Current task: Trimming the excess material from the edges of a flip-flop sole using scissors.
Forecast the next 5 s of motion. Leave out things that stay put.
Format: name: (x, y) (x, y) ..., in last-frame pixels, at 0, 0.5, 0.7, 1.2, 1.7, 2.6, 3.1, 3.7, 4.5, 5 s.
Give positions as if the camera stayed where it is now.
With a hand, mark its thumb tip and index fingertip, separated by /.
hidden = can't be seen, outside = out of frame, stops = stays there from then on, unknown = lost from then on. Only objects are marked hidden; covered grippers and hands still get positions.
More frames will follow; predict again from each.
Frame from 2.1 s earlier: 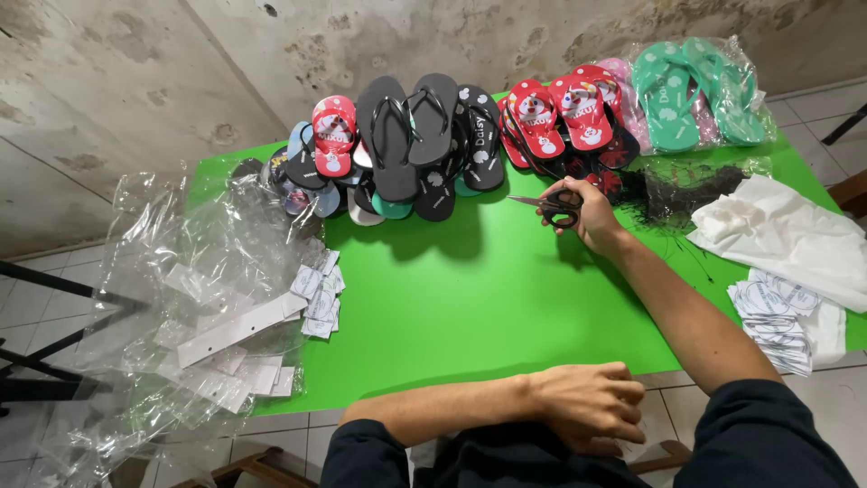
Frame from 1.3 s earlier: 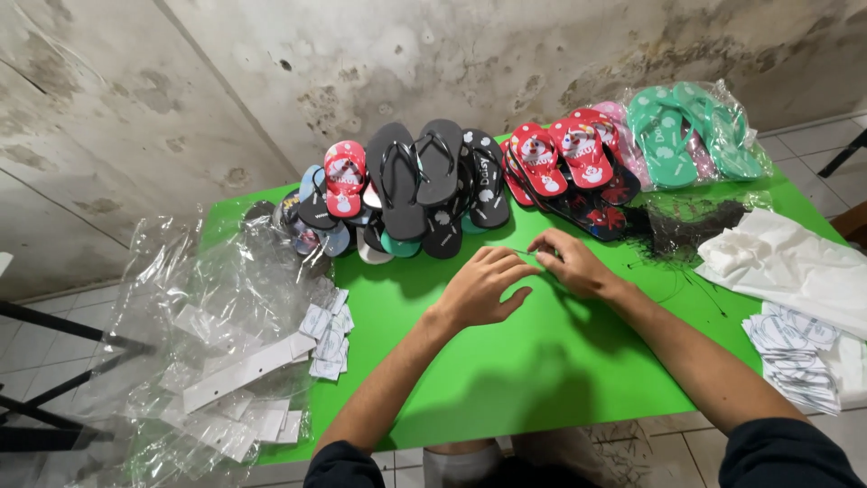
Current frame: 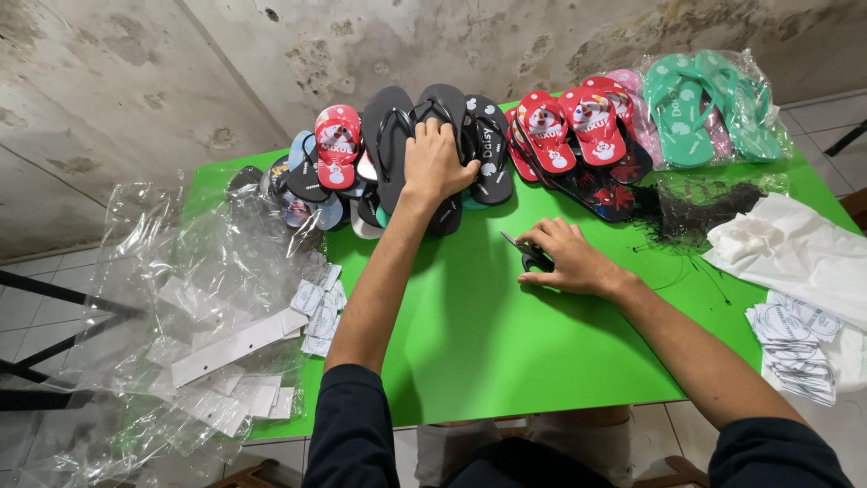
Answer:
black-handled scissors: (526, 251) (525, 252) (526, 250) (526, 250) (529, 247) (519, 246) (538, 228) (558, 217) (581, 204) (544, 237)
plain black flip-flop: (439, 127) (441, 104) (440, 85) (433, 129) (455, 193) (456, 213) (488, 223) (502, 243) (496, 241) (458, 257)
left hand: (475, 166)/(448, 140) (439, 141)/(436, 110) (428, 134)/(426, 98) (416, 198)/(446, 163) (467, 256)/(468, 223) (481, 259)/(474, 250) (487, 276)/(483, 259) (459, 259)/(497, 263) (424, 244)/(466, 243) (475, 263)/(476, 252)
right hand: (519, 282)/(518, 243) (531, 268)/(524, 247) (530, 267)/(520, 243) (532, 266)/(529, 245) (533, 266)/(532, 251) (516, 262)/(514, 239) (529, 236)/(532, 218) (540, 230)/(554, 210) (556, 218)/(578, 194) (520, 250)/(537, 224)

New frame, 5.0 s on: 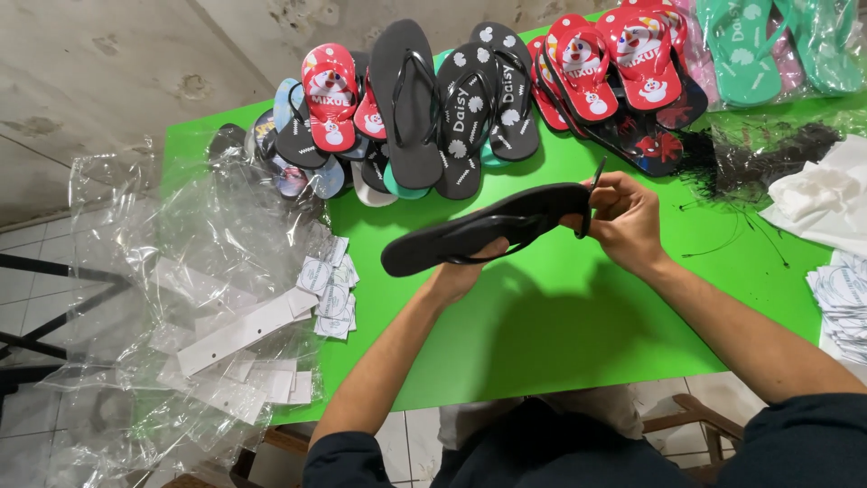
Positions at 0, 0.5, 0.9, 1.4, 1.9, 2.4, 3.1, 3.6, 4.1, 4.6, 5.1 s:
black-handled scissors: (591, 201) (588, 202) (566, 216) (554, 229) (549, 238) (545, 240) (546, 239) (545, 244) (547, 243) (546, 252) (545, 251)
plain black flip-flop: (488, 228) (476, 217) (464, 217) (440, 206) stops
left hand: (508, 234)/(508, 221) (501, 233)/(491, 210) (498, 231)/(477, 204) (474, 216)/(453, 191) (477, 226)/(459, 195) (476, 223)/(458, 193) (474, 221)/(457, 196) (473, 225)/(458, 198) (474, 228)/(458, 202) (474, 234)/(460, 210) (470, 233)/(457, 211)
right hand: (561, 217)/(582, 185) (564, 220)/(581, 185) (549, 235)/(559, 202) (547, 244)/(549, 213) (545, 250)/(542, 226) (545, 254)/(541, 233) (543, 253)/(541, 230) (545, 257)/(540, 236) (543, 261)/(542, 234) (541, 268)/(532, 245) (543, 265)/(528, 241)

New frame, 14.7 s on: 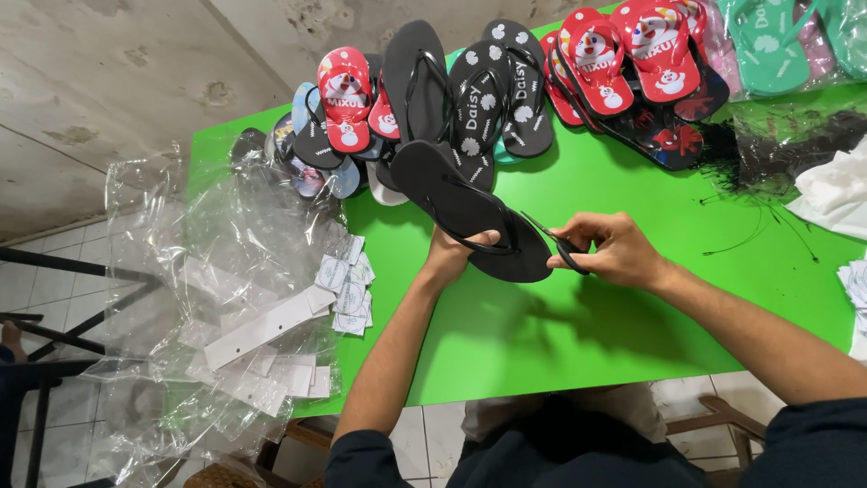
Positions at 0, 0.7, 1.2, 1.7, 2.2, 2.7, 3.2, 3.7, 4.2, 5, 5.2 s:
right hand: (553, 261)/(553, 241) (554, 261)/(556, 244) (552, 267)/(555, 243) (553, 269)/(554, 247) (555, 261)/(552, 240) (559, 255)/(558, 228) (553, 274)/(549, 225) stops

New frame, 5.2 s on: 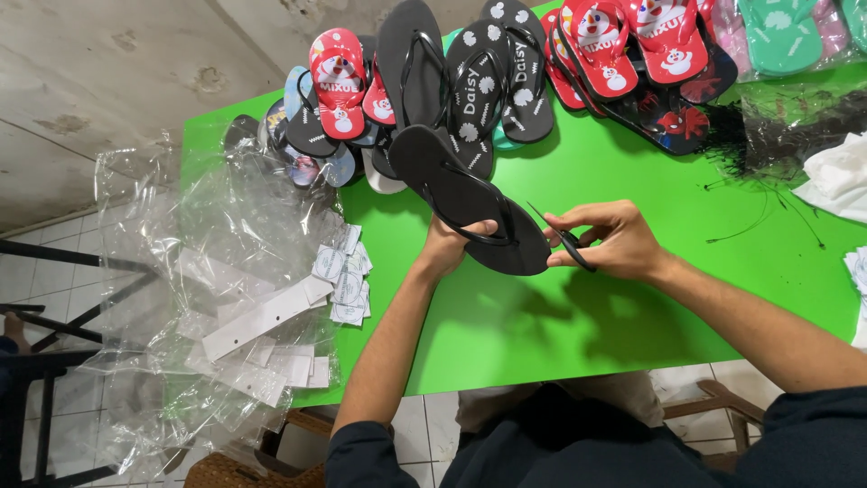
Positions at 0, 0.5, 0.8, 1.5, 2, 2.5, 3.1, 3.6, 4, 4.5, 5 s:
left hand: (500, 222)/(489, 203) (504, 227)/(491, 209) (503, 223)/(490, 204) (502, 230)/(490, 203) (505, 230)/(492, 202) (513, 235)/(498, 210) (515, 234)/(497, 214) (516, 234)/(499, 214) (518, 237)/(500, 213) (517, 237)/(500, 210) (510, 237)/(499, 205)

